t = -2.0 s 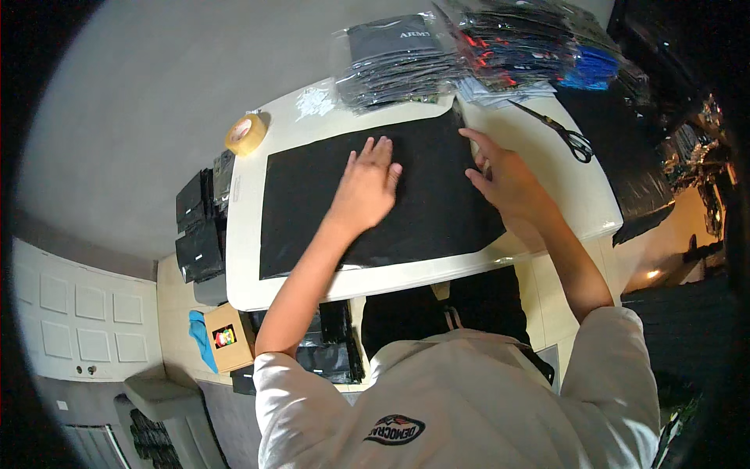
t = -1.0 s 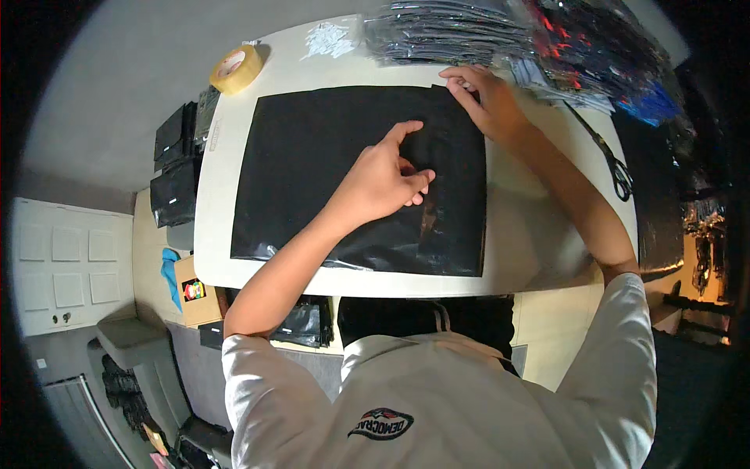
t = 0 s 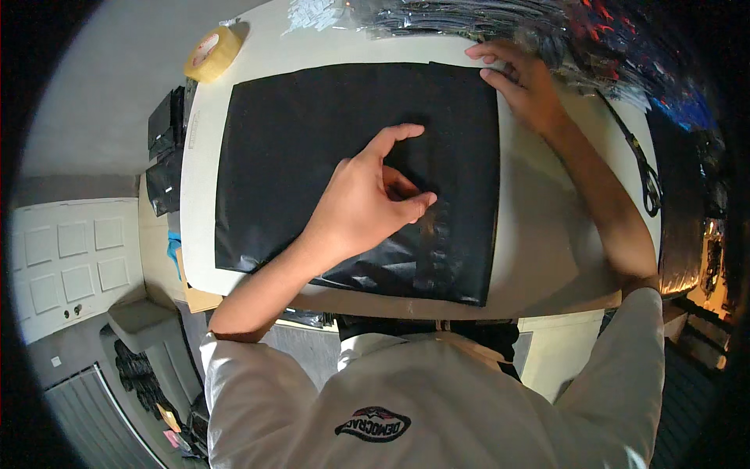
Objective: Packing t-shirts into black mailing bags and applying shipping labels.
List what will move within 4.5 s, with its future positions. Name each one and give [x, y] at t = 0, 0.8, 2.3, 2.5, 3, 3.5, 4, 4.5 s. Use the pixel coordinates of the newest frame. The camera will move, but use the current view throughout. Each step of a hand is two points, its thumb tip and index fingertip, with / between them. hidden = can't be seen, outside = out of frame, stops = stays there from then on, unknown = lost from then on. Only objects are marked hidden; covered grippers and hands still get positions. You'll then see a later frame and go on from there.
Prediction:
left hand: [426, 201]/[417, 140] [426, 204]/[415, 145] [423, 199]/[415, 146] [421, 201]/[415, 147] [419, 201]/[413, 147] [416, 204]/[416, 148] [430, 220]/[453, 195] [423, 240]/[483, 222]
right hand: [484, 74]/[470, 54] [449, 147]/[461, 91] [447, 149]/[460, 88] [444, 150]/[460, 89] unknown

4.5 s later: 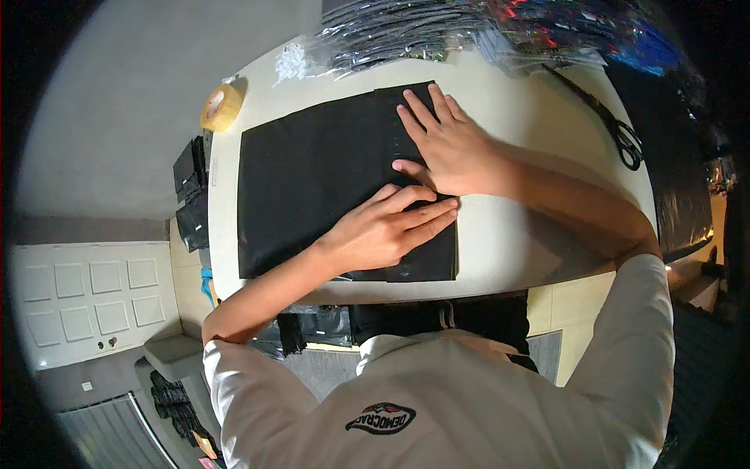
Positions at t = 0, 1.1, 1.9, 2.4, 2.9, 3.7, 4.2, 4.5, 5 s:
black mailing bag: [348, 188] [345, 192] [344, 198] [307, 214] [295, 201] [339, 203] [347, 200] [360, 196] [358, 196]
left hand: [404, 236]/[451, 210] [421, 300]/[457, 278] [426, 173]/[448, 178] [347, 167]/[369, 163] [248, 213]/[260, 203] [371, 294]/[350, 251] [288, 255]/[266, 237] [317, 281]/[287, 255] [314, 260]/[303, 243]
right hand: [400, 162]/[407, 105] [397, 160]/[399, 97] [438, 65]/[428, 68] [449, 59]/[436, 57] [453, 61]/[443, 60] [432, 87]/[425, 81] [424, 212]/[425, 191] [433, 196]/[430, 179] [422, 183]/[415, 175]

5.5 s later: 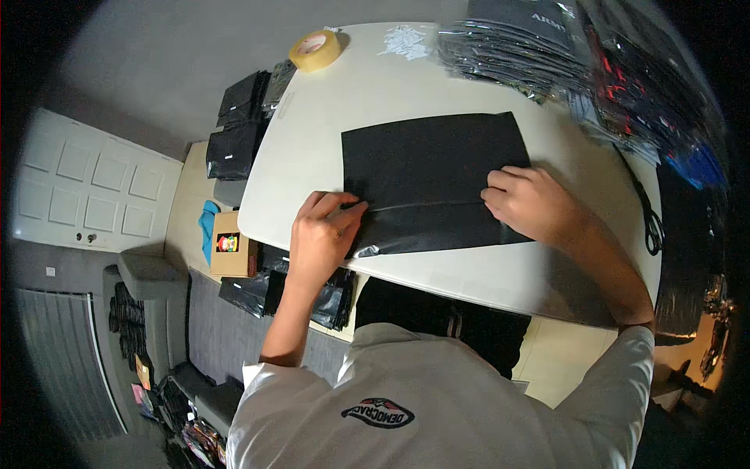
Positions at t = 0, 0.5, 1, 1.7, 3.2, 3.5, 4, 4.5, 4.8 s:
left hand: [355, 217]/[364, 205] [340, 231]/[358, 214] [337, 237]/[358, 220] [395, 148]/[405, 115] [397, 226]/[408, 215] [379, 231]/[394, 219] [348, 248]/[369, 229] [335, 222]/[345, 205] [346, 182]/[337, 177]
right hand: [500, 207]/[500, 200] [538, 196]/[540, 198] [544, 199]/[543, 199] [455, 149]/[455, 121] [481, 220]/[481, 213] [490, 221]/[490, 216] [511, 207]/[524, 212] [521, 123]/[526, 130] [508, 106]/[509, 104]

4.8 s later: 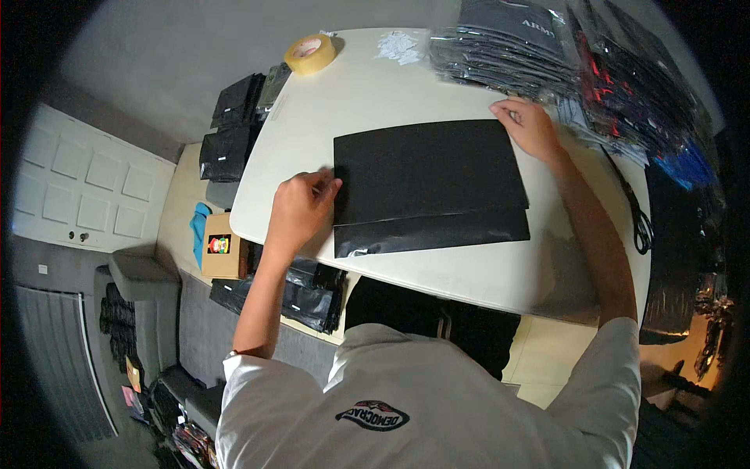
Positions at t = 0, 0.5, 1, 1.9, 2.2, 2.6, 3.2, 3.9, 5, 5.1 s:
small white label: hidden hidden hidden [389, 48] [386, 46] [410, 141] [433, 195] [434, 205] [430, 211] [431, 210]
left hand: [336, 183]/[327, 178] [332, 191]/[324, 177] [379, 72]/[371, 68] [381, 45]/[383, 48] [375, 43]/[380, 48] [392, 123]/[402, 125] [426, 203]/[432, 193] [426, 211]/[436, 202] [401, 234]/[415, 225] [400, 234]/[414, 226]
right hand: [495, 110]/[497, 108] [495, 121]/[497, 118] [510, 119]/[505, 113] [515, 124]/[512, 120] [512, 125]/[509, 121] [504, 119]/[501, 116] [501, 117]/[496, 113] [502, 117]/[498, 112] [450, 220]/[442, 211] [449, 220]/[441, 210]

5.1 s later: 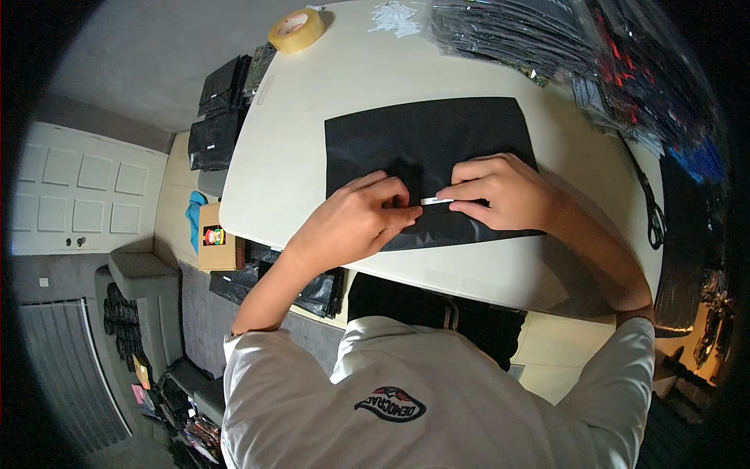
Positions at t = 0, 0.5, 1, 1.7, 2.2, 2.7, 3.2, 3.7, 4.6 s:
piece of clear tape: hidden hidden hidden hidden hidden [438, 289] [429, 280] [423, 260] [443, 214]
left hand: [404, 227]/[419, 218] [401, 228]/[412, 217] [404, 224]/[412, 216] [404, 302]/[412, 300] [425, 305]/[434, 297] [423, 298]/[431, 291] [421, 287]/[424, 289] [414, 278]/[412, 272] [430, 254]/[428, 226]
right hand: [458, 210]/[449, 200] [457, 212]/[451, 204] [458, 212]/[452, 203] [516, 105]/[514, 103] [510, 106]/[516, 111] [508, 104]/[511, 108] [510, 107]/[505, 105] [450, 231]/[444, 240] [454, 203]/[463, 204]

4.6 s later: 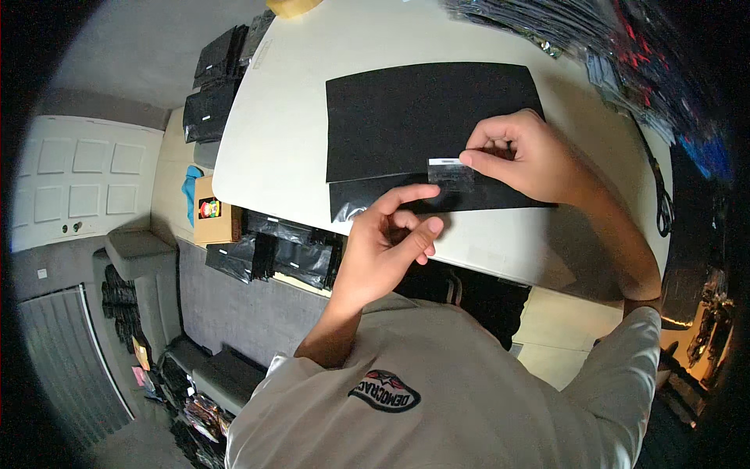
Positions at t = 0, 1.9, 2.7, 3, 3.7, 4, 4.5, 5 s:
left hand: [437, 221]/[433, 192] [438, 211]/[430, 190] [436, 217]/[428, 196] [425, 224]/[427, 217] [395, 195]/[405, 171] [372, 189]/[383, 175] [369, 201]/[386, 185] [389, 201]/[415, 175]
right hand: [463, 167]/[472, 169] [462, 159]/[470, 150] [474, 214]/[445, 169] [473, 222]/[440, 177] [504, 182]/[500, 142] [505, 190]/[511, 187] [506, 191]/[512, 192] [496, 194]/[478, 165]

